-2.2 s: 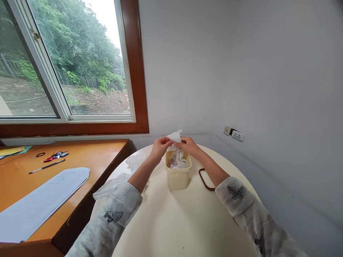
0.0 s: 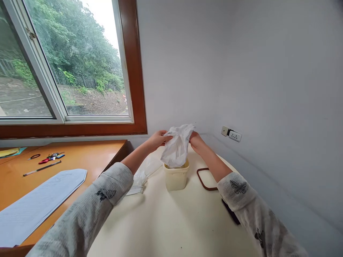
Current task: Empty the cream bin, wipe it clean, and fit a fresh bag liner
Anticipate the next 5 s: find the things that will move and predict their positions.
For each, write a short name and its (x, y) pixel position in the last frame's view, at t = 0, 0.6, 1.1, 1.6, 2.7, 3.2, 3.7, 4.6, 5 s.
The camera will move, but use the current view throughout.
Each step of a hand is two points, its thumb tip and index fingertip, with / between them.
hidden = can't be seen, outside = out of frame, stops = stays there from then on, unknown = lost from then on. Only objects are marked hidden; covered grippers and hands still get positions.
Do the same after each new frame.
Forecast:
white plastic bin liner: (176, 147) (172, 146) (172, 145) (174, 144) (168, 154) (175, 165) (172, 172) (176, 174) (180, 171)
left hand: (175, 138)/(172, 137) (167, 127)/(170, 132) (166, 138)/(163, 134) (158, 139)/(154, 139) (162, 150)/(161, 135) (162, 141)/(160, 144) (162, 137)/(166, 148) (176, 160)/(171, 145) (167, 151)/(166, 151)
right hand: (183, 135)/(183, 134) (180, 134)/(176, 131) (184, 139)/(184, 140) (199, 134)/(199, 132) (195, 135)/(194, 137) (196, 149)/(199, 148) (186, 164)/(186, 153) (189, 135)/(188, 138) (188, 150)/(186, 147)

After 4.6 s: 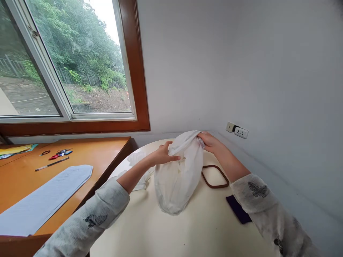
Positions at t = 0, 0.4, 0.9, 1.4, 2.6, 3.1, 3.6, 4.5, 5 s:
white plastic bin liner: (179, 172) (183, 170) (182, 168) (180, 173) (183, 180) (184, 184) (184, 188) (186, 191) (188, 199)
left hand: (179, 159)/(174, 143) (170, 149)/(169, 149) (165, 151)/(164, 149) (163, 153)/(162, 155) (164, 155)/(165, 154) (173, 158)/(173, 159) (168, 164)/(165, 162) (171, 175)/(176, 176) (167, 187)/(171, 189)
right hand: (192, 133)/(192, 136) (192, 149)/(189, 145) (194, 144)/(193, 145) (190, 146)/(189, 149) (194, 150)/(194, 154) (197, 157)/(196, 161) (199, 166)/(199, 162) (199, 180)/(206, 187) (209, 202)/(219, 211)

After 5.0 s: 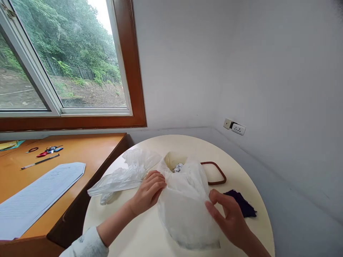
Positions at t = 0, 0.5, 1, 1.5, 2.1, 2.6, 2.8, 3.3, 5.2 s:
left hand: (163, 187)/(168, 189) (165, 191)/(169, 192) (161, 178)/(151, 159) (175, 181)/(175, 165) (180, 183)/(173, 168) (181, 184)/(170, 167) (181, 184)/(169, 168) (177, 187)/(166, 166) (171, 191)/(171, 167)
right hand: (207, 203)/(217, 213) (195, 221)/(199, 228) (202, 184)/(203, 189) (180, 189)/(182, 171) (178, 191)/(179, 171) stops

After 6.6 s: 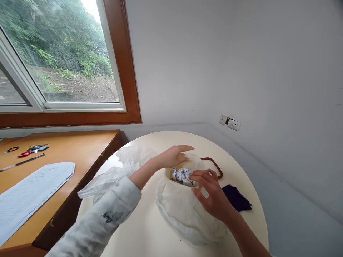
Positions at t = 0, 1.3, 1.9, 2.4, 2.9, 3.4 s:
white plastic bin liner: (185, 203) (189, 209) (190, 208) (191, 209) stops
small cream bin: (182, 183) (186, 190) stops
left hand: (188, 160)/(195, 150) (187, 162)/(187, 164) (185, 164)/(189, 159) (184, 165)/(188, 160) (183, 165)/(185, 163) (185, 167)/(187, 158)
right hand: (195, 188)/(189, 181) (201, 186)/(193, 179) (198, 162)/(198, 155) (200, 165)/(193, 159) (196, 164)/(193, 152) (192, 164)/(189, 158)

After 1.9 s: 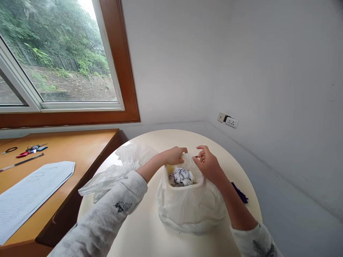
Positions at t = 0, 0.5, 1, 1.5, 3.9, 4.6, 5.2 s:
white plastic bin liner: (188, 201) (188, 202) (190, 202) (190, 202) (182, 192) (181, 181) (181, 181)
small cream bin: (183, 184) (183, 185) (185, 185) (185, 185) (172, 177) (174, 164) (174, 164)
brown bin rim ring: (208, 164) (208, 164) (208, 164) (208, 164) (208, 164) (206, 163) (204, 141)
left hand: (183, 161)/(187, 156) (182, 162)/(186, 157) (181, 162)/(183, 160) (183, 163)/(185, 155) (167, 197)/(167, 176) (166, 181)/(151, 161) (172, 164)/(171, 166)
right hand: (195, 158)/(195, 152) (197, 161)/(191, 156) (194, 160)/(191, 149) (190, 160)/(187, 155) (206, 164)/(202, 159) (209, 176)/(206, 171) (208, 149)/(204, 148)

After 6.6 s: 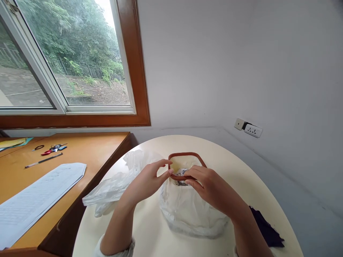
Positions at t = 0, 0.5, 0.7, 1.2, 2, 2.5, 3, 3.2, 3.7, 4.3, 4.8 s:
white plastic bin liner: (191, 206) (191, 206) (191, 206) (191, 206) (191, 206) (191, 206) (191, 206) (191, 206) (177, 189) (161, 161) (161, 162)
small cream bin: (185, 186) (185, 186) (185, 186) (185, 186) (185, 186) (185, 186) (185, 186) (185, 186) (172, 170) (156, 150) (158, 150)
brown bin rim ring: (188, 166) (186, 167) (186, 167) (188, 170) (189, 170) (188, 171) (188, 173) (186, 175) (174, 158) (156, 142) (156, 142)
left hand: (171, 170)/(175, 164) (175, 176)/(177, 172) (176, 178)/(175, 179) (177, 178)/(175, 162) (179, 180)/(177, 166) (179, 179)/(179, 171) (177, 183)/(178, 170) (157, 180)/(158, 171) (141, 192)/(138, 179) (140, 191)/(138, 180) (144, 187)/(142, 176)
right hand: (189, 180)/(182, 182) (188, 180)/(184, 183) (189, 182)/(190, 181) (204, 163)/(196, 156) (205, 170)/(198, 160) (204, 169)/(197, 160) (205, 170)/(198, 161) (200, 188)/(195, 169) (177, 176)/(175, 169) (159, 154)/(158, 148) (187, 173)/(185, 162)

